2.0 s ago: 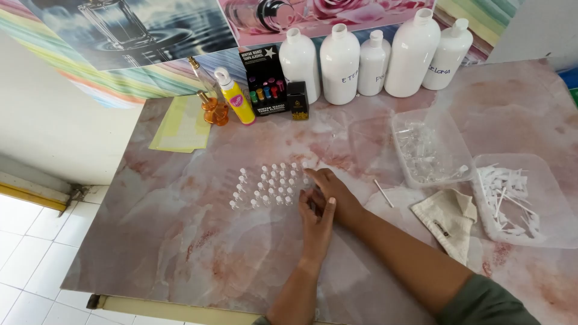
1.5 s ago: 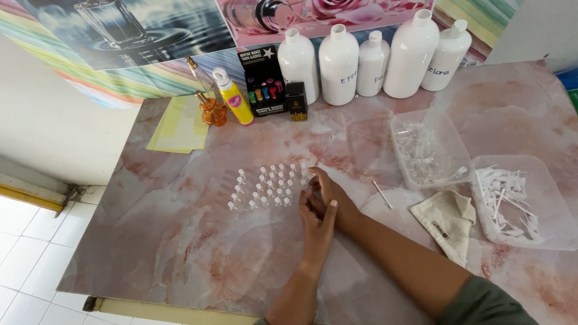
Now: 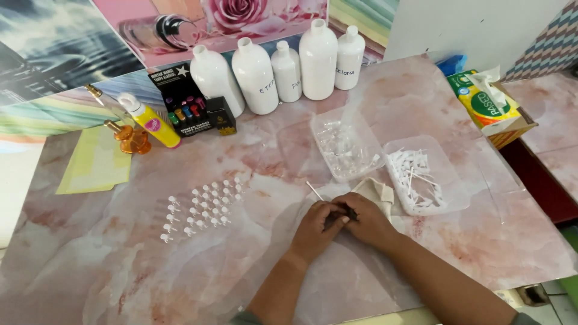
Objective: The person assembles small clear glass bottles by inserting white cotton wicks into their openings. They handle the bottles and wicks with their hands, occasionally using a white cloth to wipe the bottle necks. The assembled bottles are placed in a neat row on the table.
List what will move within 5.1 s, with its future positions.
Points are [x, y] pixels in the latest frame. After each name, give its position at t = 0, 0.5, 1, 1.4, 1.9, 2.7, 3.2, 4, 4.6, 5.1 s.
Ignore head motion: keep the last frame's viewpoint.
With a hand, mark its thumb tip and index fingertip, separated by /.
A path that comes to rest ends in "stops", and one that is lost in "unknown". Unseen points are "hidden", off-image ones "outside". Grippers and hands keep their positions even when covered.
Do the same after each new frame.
white cotton swab: [315, 191] hidden hidden hidden [313, 193] [320, 205] [317, 213] [311, 216] [317, 213] [321, 210]
small clear glass vial: hidden hidden hidden [308, 201] [292, 210] [295, 212] [306, 216] [292, 224] [296, 225] [296, 221]
left hand: [348, 217]/[343, 212] [330, 117]/[334, 128] [338, 120]/[329, 122] [320, 204]/[302, 174] [299, 207]/[298, 199] [301, 216]/[298, 203] [309, 224]/[309, 208] [307, 229]/[299, 214] stops
right hand: [340, 218]/[332, 202] [346, 139]/[343, 120] [340, 145]/[333, 133] [321, 204]/[303, 191] [313, 203]/[312, 193] [333, 208]/[331, 202] [326, 214]/[322, 204] [328, 216]/[321, 208] [328, 213]/[324, 207] [331, 204]/[322, 204]

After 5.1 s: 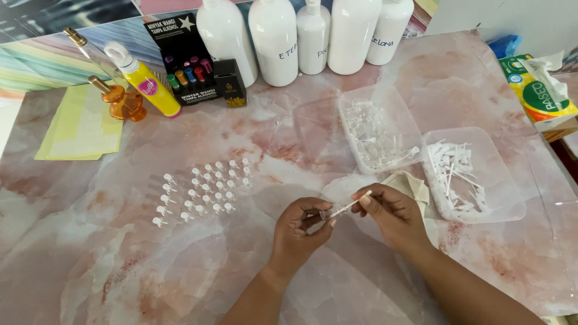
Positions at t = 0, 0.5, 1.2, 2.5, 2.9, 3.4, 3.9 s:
white cotton swab: [350, 204] [346, 201] [351, 208] [335, 202] [348, 210] [350, 202] [346, 203]
left hand: [332, 223]/[328, 207] [329, 220]/[323, 208] [336, 222]/[332, 209] [326, 213]/[314, 186] [334, 219]/[331, 204] [332, 215]/[327, 199] [319, 206]/[332, 217]
right hand: [364, 198]/[353, 198] [361, 190]/[358, 199] [363, 199]/[356, 206] [349, 203]/[343, 205] [360, 199]/[352, 209] [367, 189]/[361, 200] [364, 190]/[355, 198]

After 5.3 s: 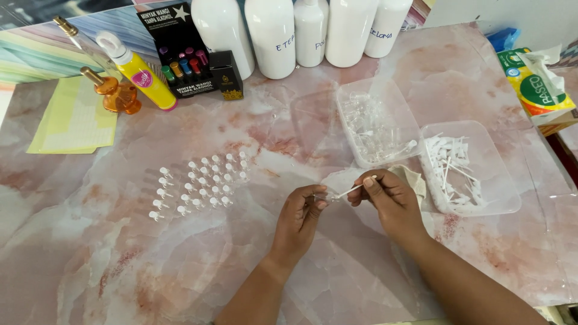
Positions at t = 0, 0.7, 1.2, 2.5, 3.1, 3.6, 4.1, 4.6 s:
white cotton swab: [355, 188] [346, 197] [343, 199] [348, 198] [342, 199] [350, 208] [348, 199] [367, 187]
small clear glass vial: [324, 197] [330, 200] [331, 200] [326, 206] [324, 204] [333, 212] [335, 208] [330, 202]
left hand: [321, 200]/[325, 187] [328, 204]/[332, 193] [331, 209]/[327, 199] [331, 210]/[325, 193] [331, 210]/[325, 197] [338, 214]/[336, 203] [340, 214]/[333, 197] [337, 210]/[333, 195]
right hand: [368, 178]/[357, 183] [361, 180]/[353, 190] [348, 208]/[344, 202] [353, 193]/[341, 182] [349, 199]/[345, 202] [355, 203]/[351, 207] [354, 192]/[347, 200] [375, 181]/[366, 183]

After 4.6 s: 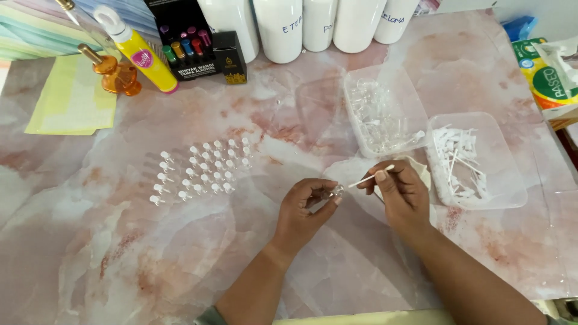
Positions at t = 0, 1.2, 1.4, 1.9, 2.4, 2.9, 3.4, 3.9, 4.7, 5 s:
white cotton swab: [371, 177] [356, 175] [363, 173] [355, 183] [365, 171] [346, 185] [357, 178] [346, 191] [339, 186] [348, 188]
small clear glass vial: [333, 191] [334, 189] [327, 187] [324, 189] [318, 187] [318, 191] [321, 190] [334, 194] [324, 189] [327, 193]
left hand: [340, 199]/[336, 184] [344, 197]/[339, 180] [337, 194]/[325, 170] [334, 195]/[323, 171] [328, 191]/[315, 169] [330, 193]/[318, 171] [332, 195]/[318, 171] [341, 203]/[332, 182] [332, 196]/[323, 177] [334, 196]/[328, 177]
right hand: [381, 171]/[370, 172] [368, 170]/[359, 172] [375, 168]/[367, 171] [364, 179]/[357, 178] [376, 168]/[368, 170] [352, 183]/[349, 179] [366, 175]/[358, 175] [354, 188]/[351, 183] [350, 188]/[346, 182] [353, 185]/[349, 188]

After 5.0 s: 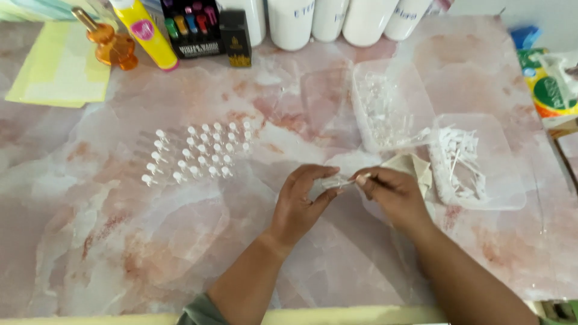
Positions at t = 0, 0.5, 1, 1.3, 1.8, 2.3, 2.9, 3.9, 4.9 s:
white cotton swab: [353, 181] [352, 183] [349, 186] [338, 188] [343, 183] [340, 187] [339, 186] [377, 164] [358, 160]
small clear glass vial: [333, 183] [332, 183] [330, 183] [337, 185] [332, 184] [333, 186] [333, 185] [311, 168] [320, 173]
left hand: [340, 187]/[336, 166] [335, 184]/[336, 163] [338, 186]/[331, 167] [346, 196]/[338, 166] [339, 189]/[329, 162] [338, 186]/[336, 167] [334, 185]/[337, 168] [321, 173]/[317, 158] [328, 182]/[316, 167]
right hand: [359, 177]/[354, 180] [352, 180]/[347, 181] [354, 189]/[347, 183] [364, 183]/[357, 180] [357, 182]/[351, 177] [352, 184]/[351, 183] [349, 187]/[347, 185] [381, 158]/[376, 158] [415, 173]/[419, 173]

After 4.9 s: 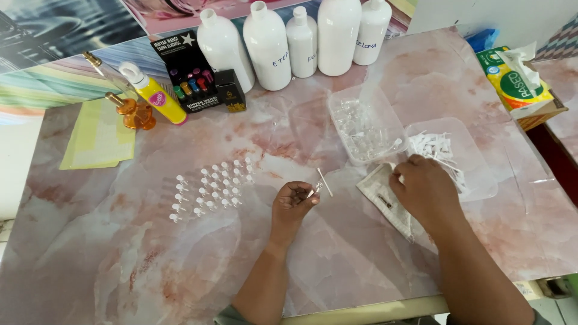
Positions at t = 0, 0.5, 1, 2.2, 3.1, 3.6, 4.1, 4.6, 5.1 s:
small clear glass vial: [312, 190] [314, 193] [336, 204] [331, 208] [330, 206] [328, 202] [327, 199] [325, 195] [322, 194]
white cloth: [385, 197] [382, 201] [370, 193] [339, 197] [338, 203] [325, 202] [324, 203] [340, 204] [335, 199]
left hand: [319, 197]/[309, 186] [321, 196]/[314, 185] [343, 213]/[333, 196] [335, 205]/[337, 197] [329, 198]/[332, 193] [308, 208]/[311, 187] [310, 199]/[316, 185] [332, 204]/[323, 186] [332, 201]/[311, 176]
right hand: [394, 178]/[399, 177] [385, 184]/[390, 180] [391, 174]/[383, 163] [347, 203]/[337, 195] [339, 204]/[335, 200] [326, 215]/[316, 195] [327, 217]/[320, 200] [337, 199]/[337, 190] [341, 201]/[335, 190]

